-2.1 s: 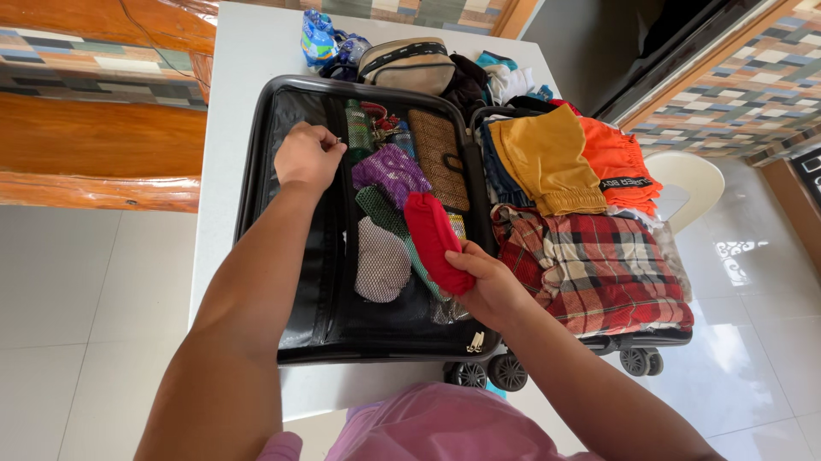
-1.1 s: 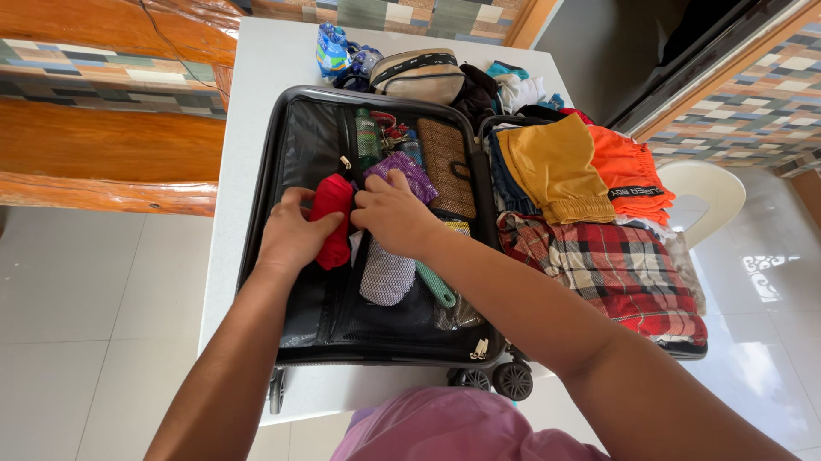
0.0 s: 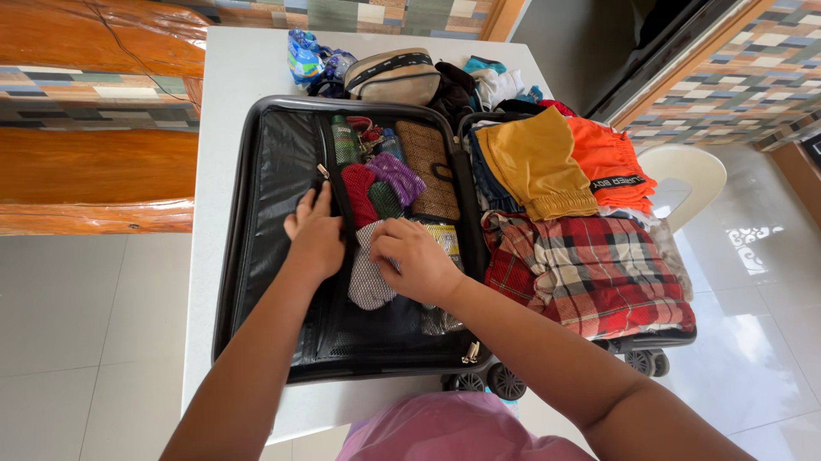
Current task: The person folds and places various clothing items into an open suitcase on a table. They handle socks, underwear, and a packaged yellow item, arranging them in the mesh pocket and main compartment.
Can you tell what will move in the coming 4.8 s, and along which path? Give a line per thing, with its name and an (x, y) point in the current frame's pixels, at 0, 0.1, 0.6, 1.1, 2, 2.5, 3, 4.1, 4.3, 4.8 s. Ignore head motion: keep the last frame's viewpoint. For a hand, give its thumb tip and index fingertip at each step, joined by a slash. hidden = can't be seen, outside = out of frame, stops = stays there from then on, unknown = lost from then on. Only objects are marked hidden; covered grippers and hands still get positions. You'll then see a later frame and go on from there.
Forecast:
left hand: (345, 237)/(349, 225) (347, 237)/(351, 228) (313, 182)/(317, 159) (309, 177)/(316, 178) (303, 374)/(310, 359) (472, 277)/(462, 265) (567, 188)/(557, 163) (580, 161)/(564, 129) stops
right hand: (379, 264)/(377, 261) (381, 263)/(378, 260) (392, 273)/(382, 265) (395, 287)/(383, 274) (384, 281)/(378, 269) (488, 245)/(484, 233) (586, 173)/(590, 156) (559, 131)/(541, 90) (552, 134)/(525, 109) (563, 112)/(552, 102)

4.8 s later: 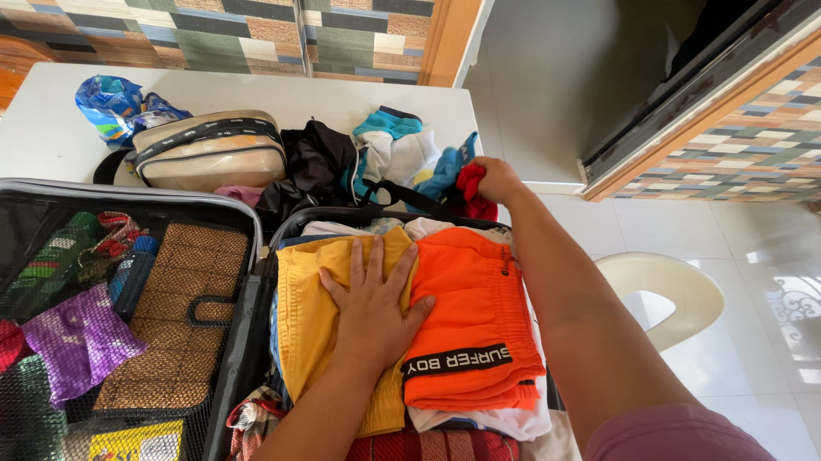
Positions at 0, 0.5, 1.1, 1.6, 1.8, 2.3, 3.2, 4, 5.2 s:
blue briefs: (448, 168) (415, 94) (89, 261) (86, 318) stops
red briefs with black waistband: (475, 191) (458, 139) (186, 276) (192, 297) stops
left hand: (432, 298)/(412, 246) (434, 298)/(413, 245) (431, 286)/(411, 236) (432, 298)/(411, 243) (432, 296)/(410, 242) (431, 296)/(411, 240) (417, 278)/(406, 234) outside/(351, 430) outside
right hand: (478, 187)/(466, 171) (464, 92)/(465, 66) (196, 243)/(128, 228) (351, 143)/(353, 118) (459, 182)/(480, 175) (472, 213)/(483, 211) (523, 162)/(517, 123) (525, 425)/(503, 323) outside

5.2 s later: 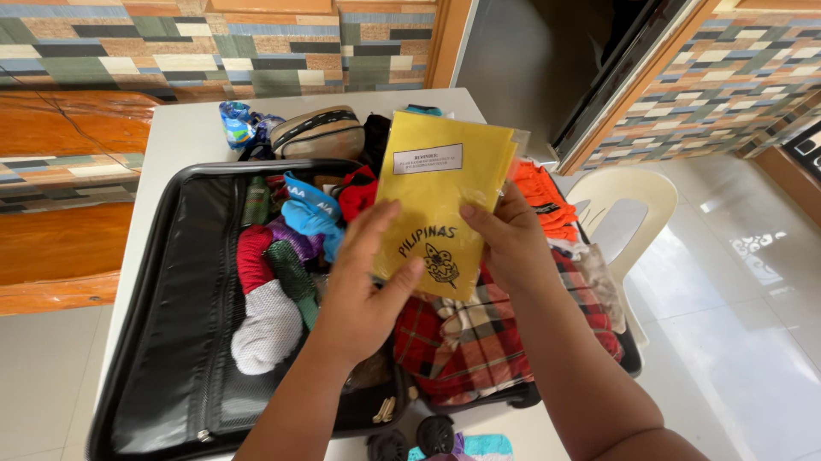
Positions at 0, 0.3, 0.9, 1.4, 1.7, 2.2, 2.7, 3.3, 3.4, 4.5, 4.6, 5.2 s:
packaged yellow Pilipinas cloth: hidden (259, 281) outside hidden hidden outside (166, 366) (162, 382) (118, 396) outside outside outside
metal zipper pull: (205, 435) (205, 435) (205, 435) (205, 435) (205, 435) (195, 433) (212, 423) (191, 428) (194, 427) (212, 275) (219, 249) (224, 211)
left hand: (414, 259)/(392, 204) (348, 251)/(357, 218) (284, 286)/(303, 256) (266, 284)/(275, 237) (207, 303)/(208, 269) (177, 436)/(193, 424) (208, 424)/(203, 426) (193, 438)/(200, 430) (197, 434)/(198, 432) (224, 282)/(214, 279) (228, 259)/(221, 256) (233, 213)/(228, 208)
right hand: (467, 206)/(463, 181) (383, 286)/(368, 257) (383, 259)/(390, 215) (380, 255)/(390, 213) (416, 229)/(423, 198) (315, 297)/(316, 277) (361, 286)/(369, 267) (385, 275)/(382, 264) (386, 266)/(383, 257) (390, 256)/(381, 243) (402, 258)/(392, 245) (378, 252)/(365, 233)

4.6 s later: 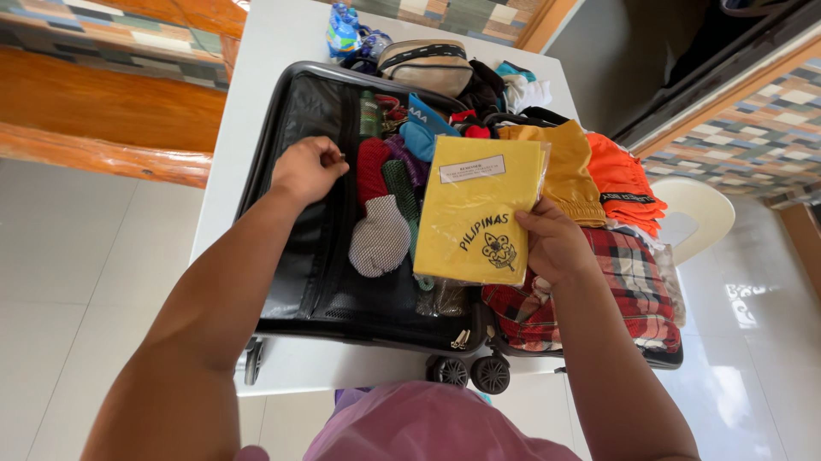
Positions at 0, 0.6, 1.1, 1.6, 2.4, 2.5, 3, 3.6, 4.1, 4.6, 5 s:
packaged yellow Pilipinas cloth: (480, 210) (467, 197) (379, 165) (382, 171) (330, 220) (307, 213) (300, 230) (303, 230) (275, 202) (316, 208) (327, 185)
metal zipper pull: (341, 156) (356, 121) hidden hidden (339, 127) stops
left hand: (344, 168)/(336, 163) (362, 124)/(352, 118) (345, 147)/(312, 103) (363, 196)/(342, 127) (326, 221)/(311, 177) (306, 222)/(292, 198) (278, 249)/(302, 194) (274, 244)/(310, 188) (259, 229)/(241, 157) (331, 250)/(291, 183) (350, 220)/(324, 165)
right hand: (522, 210)/(513, 196) (510, 198)/(500, 177) (430, 183)/(449, 132) (417, 180)/(423, 162) (338, 189)/(340, 161) (329, 181)/(329, 142) (344, 201)/(342, 183) (357, 195)/(352, 187) (370, 237)/(339, 234) (366, 232)/(352, 238) (362, 231)/(351, 234)

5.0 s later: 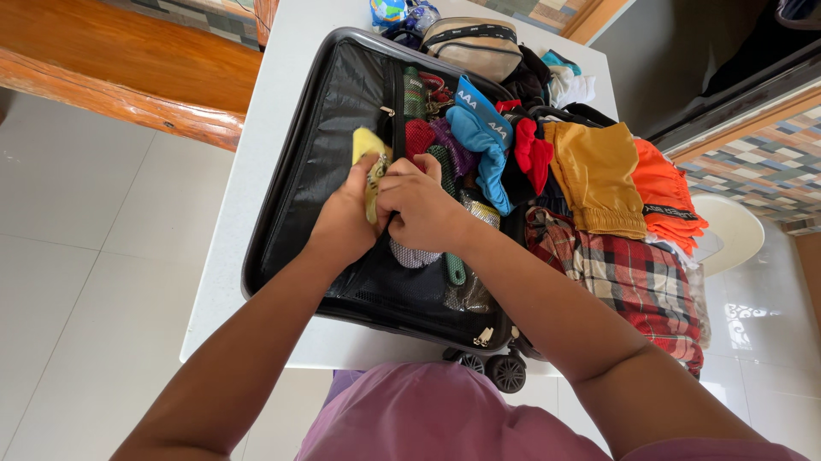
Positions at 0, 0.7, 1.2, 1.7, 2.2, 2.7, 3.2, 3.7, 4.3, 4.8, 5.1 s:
packaged yellow Pilipinas cloth: (371, 173) (378, 228) (376, 220) (368, 222) (381, 234) (364, 227) (388, 232) (403, 237) (399, 237) (398, 249) (398, 249)
left hand: (390, 213)/(371, 151) (376, 245)/(394, 201) (375, 252)/(374, 248) (374, 253)/(379, 245) (390, 255)/(429, 235) (367, 266)/(363, 262) (383, 242)/(389, 212) (386, 248)/(407, 213) (375, 255)/(394, 196) (375, 251)/(383, 214) (366, 225)/(378, 194)
right hand: (401, 226)/(390, 228) (394, 217)/(388, 218) (452, 195)/(451, 188) (475, 207)/(472, 199) (469, 220)/(468, 206) (441, 236)/(439, 214) (442, 238)/(438, 214) (442, 235)/(437, 213) (416, 250)/(406, 219) (407, 263)/(397, 226) (462, 207)/(460, 178)

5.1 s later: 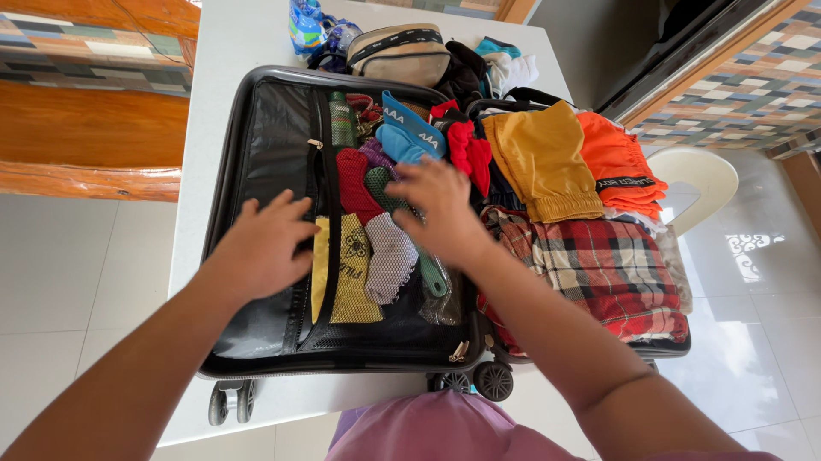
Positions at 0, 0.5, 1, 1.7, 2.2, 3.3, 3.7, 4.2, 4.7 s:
blue briefs: (408, 133) (419, 151) (462, 239) (601, 193) (598, 218) (691, 195) (700, 185) (701, 185) (651, 238)
left hand: (307, 259)/(314, 225) (364, 205)/(369, 176) (437, 156)/(455, 103) (612, 220)/(630, 190) (560, 284)/(563, 260) (619, 130)/(633, 143) (614, 144)/(612, 157) (659, 144)/(633, 131) (588, 283)/(600, 272)
right hand: (400, 220)/(391, 191) (420, 148)/(425, 132) (478, 169)/(466, 156) (659, 220)/(665, 204) (646, 279)/(656, 258) (798, 184)/(799, 158) (820, 161)/outside outside (723, 260)/(736, 254)

